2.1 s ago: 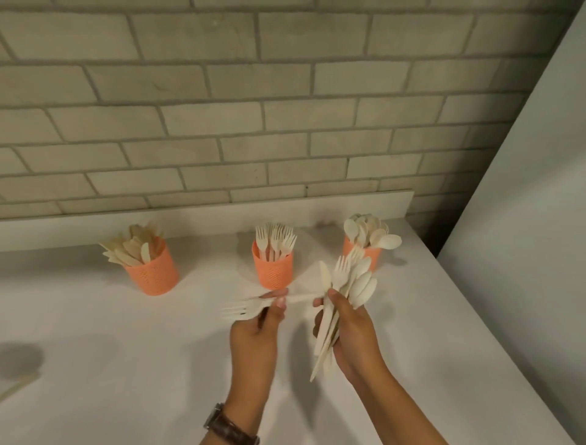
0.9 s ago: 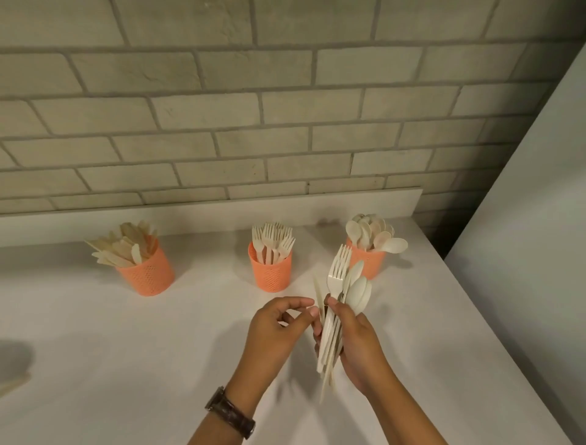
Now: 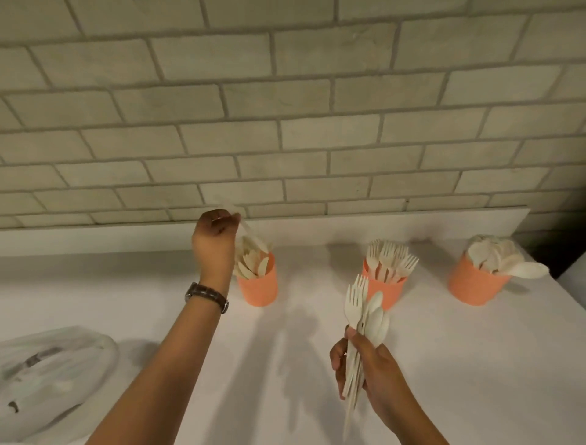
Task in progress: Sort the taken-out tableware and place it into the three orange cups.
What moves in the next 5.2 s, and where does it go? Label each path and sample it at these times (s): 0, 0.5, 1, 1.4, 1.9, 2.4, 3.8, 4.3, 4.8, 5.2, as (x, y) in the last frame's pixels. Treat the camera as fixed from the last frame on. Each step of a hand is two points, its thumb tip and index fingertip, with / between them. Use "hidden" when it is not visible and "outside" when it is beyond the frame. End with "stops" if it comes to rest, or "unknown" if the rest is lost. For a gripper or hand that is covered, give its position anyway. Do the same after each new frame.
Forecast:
bunch of white plastic cutlery: (359, 338) (351, 340) (393, 348) (449, 361) (492, 350) (471, 346) (359, 340) (362, 336) (382, 331) (508, 325)
pair of white plastic forks: (353, 326) (339, 322) (367, 321) (394, 310) (379, 263) hidden hidden hidden hidden hidden
white plastic knife: hidden hidden hidden hidden hidden hidden (288, 304) (252, 233) hidden hidden
left hand: (237, 216)/(232, 219) (269, 260)/(261, 245) (365, 326)/(371, 348) (391, 305)/(403, 311) (386, 264)/(379, 268) (382, 298)/(379, 287) (276, 284)/(272, 271) (237, 218)/(235, 212) (290, 255)/(290, 242) (396, 309)/(403, 303)
right hand: (346, 328)/(336, 362) (334, 323)/(325, 333) (363, 335)/(358, 368) (421, 330)/(398, 344) (468, 327)/(455, 337) (450, 318)/(432, 329) (339, 331)/(337, 334) (362, 335)/(339, 323) (382, 320)/(368, 317) (506, 323)/(502, 319)

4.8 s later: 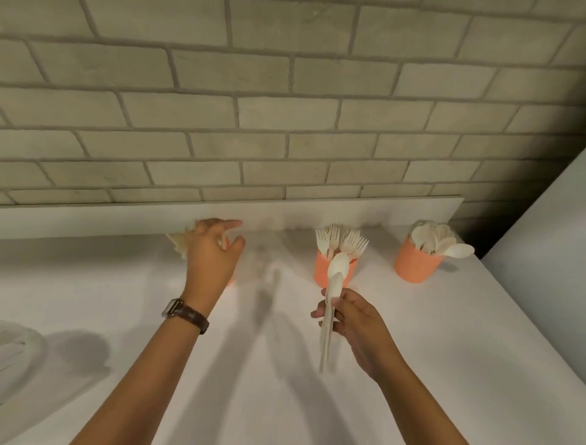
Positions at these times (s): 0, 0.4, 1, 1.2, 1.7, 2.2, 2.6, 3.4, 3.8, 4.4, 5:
translucent plastic bag: (23, 372) (23, 372) (23, 372) (23, 372) (23, 372) (23, 372) (23, 372) outside outside outside outside
bunch of white plastic cutlery: (331, 307) (438, 296) (466, 219) (442, 236) hidden hidden hidden hidden hidden hidden hidden
left hand: (244, 237)/(244, 224) (344, 286)/(352, 281) (388, 273)/(396, 267) (387, 274)/(397, 268) (356, 283)/(370, 279) (171, 335)/(181, 329) outside outside outside outside outside
right hand: (332, 298)/(319, 295) (437, 295)/(434, 292) (475, 213)/(492, 185) (442, 231)/(442, 215) (440, 242)/(439, 208) (270, 333)/(256, 315) (92, 387)/(64, 376) outside (20, 442)/(7, 387) (21, 399)/(17, 392) outside

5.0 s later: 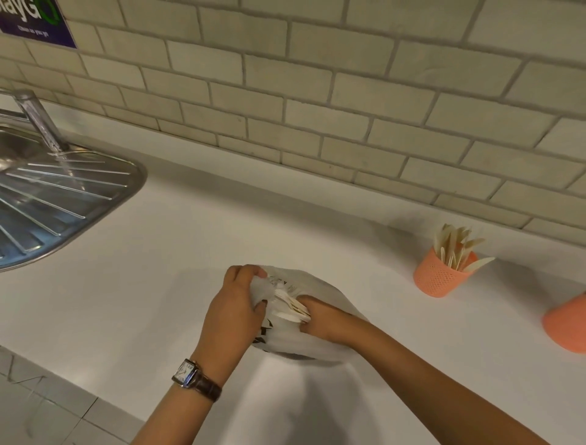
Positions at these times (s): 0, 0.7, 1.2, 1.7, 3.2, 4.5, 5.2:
translucent plastic bag: (298, 314) (262, 301) (280, 310) stops
bunch of white plastic cutlery, mostly knives: (293, 308) (326, 287) (399, 308) (492, 400) outside outside outside
white plastic fork: hidden hidden (397, 264) (481, 336) hidden hidden hidden
white plastic fork: hidden hidden (426, 285) (525, 367) outside outside hidden
white plastic spoon: hidden hidden (403, 299) (494, 384) outside outside outside
left hand: (265, 300)/(268, 274) (208, 298)/(223, 264) (247, 312)/(240, 285) (384, 323)/(402, 322) outside outside outside
right hand: (299, 326)/(291, 315) (306, 297)/(301, 298) (380, 290)/(375, 275) (476, 374)/(452, 344) outside outside outside

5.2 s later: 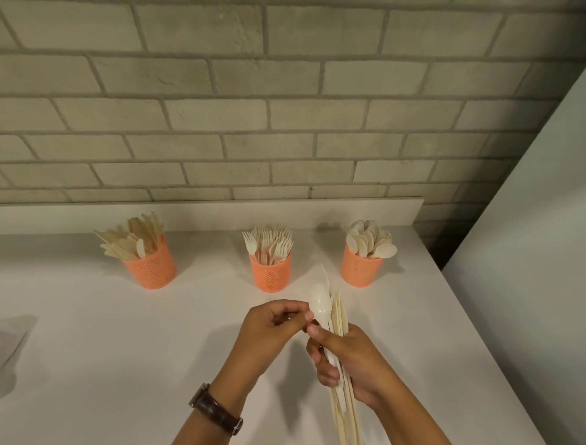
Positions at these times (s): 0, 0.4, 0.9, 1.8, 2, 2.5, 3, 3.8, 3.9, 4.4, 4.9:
bunch of white plastic cutlery, mostly knives: (340, 362) (390, 359) (446, 353) (337, 372) (284, 375) (225, 377) (251, 368) (217, 354) (195, 361) (122, 366) (134, 362)
white plastic spoon: (328, 335) (352, 282) (369, 245) hidden hidden hidden hidden hidden hidden hidden hidden
white plastic fork: hidden (386, 305) (446, 302) (313, 314) (263, 327) (187, 245) (250, 242) hidden hidden hidden hidden
left hand: (310, 314)/(312, 308) (337, 266)/(336, 267) (370, 248)/(368, 247) (305, 311)/(303, 305) (260, 318)/(257, 315) (176, 235)/(167, 226) (245, 236)/(245, 234) (199, 355)/(218, 361) (193, 373)/(212, 367) (137, 381)/(157, 389) (122, 380)/(178, 365)
right hand: (304, 331)/(308, 346) (367, 324)/(371, 342) (422, 318)/(427, 339) (294, 366)/(299, 363) (243, 376)/(246, 369) (196, 350)/(199, 354) (225, 342)/(237, 321) (211, 310)/(202, 295) (188, 315)/(178, 308) (118, 354)/(118, 344) (136, 357)/(146, 357)

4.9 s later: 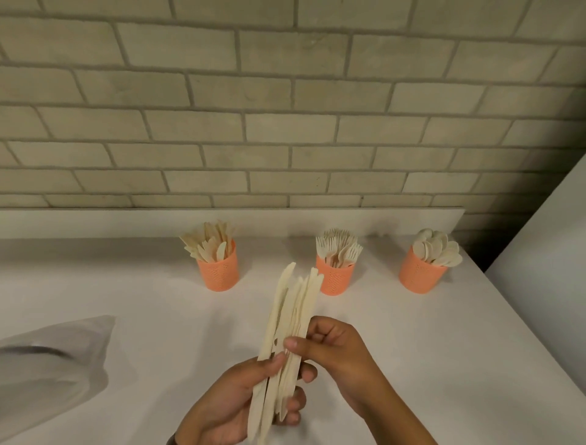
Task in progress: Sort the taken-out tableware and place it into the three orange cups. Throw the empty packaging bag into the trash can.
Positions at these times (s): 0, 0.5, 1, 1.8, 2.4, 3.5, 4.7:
translucent plastic bag: (46, 374) (46, 374) (46, 374) (46, 374) (46, 374) (124, 434) outside
bunch of white plastic cutlery, mostly knives: (286, 349) (280, 348) (254, 328) (225, 232) (196, 248) hidden hidden
left hand: (296, 361)/(322, 352) (296, 370)/(313, 357) (270, 366)/(266, 366) (134, 312)/(142, 299) (85, 327)/(93, 313) outside outside
right hand: (284, 344)/(286, 346) (286, 331)/(279, 321) (238, 322)/(242, 332) (212, 241)/(223, 237) (195, 263)/(204, 240) outside outside

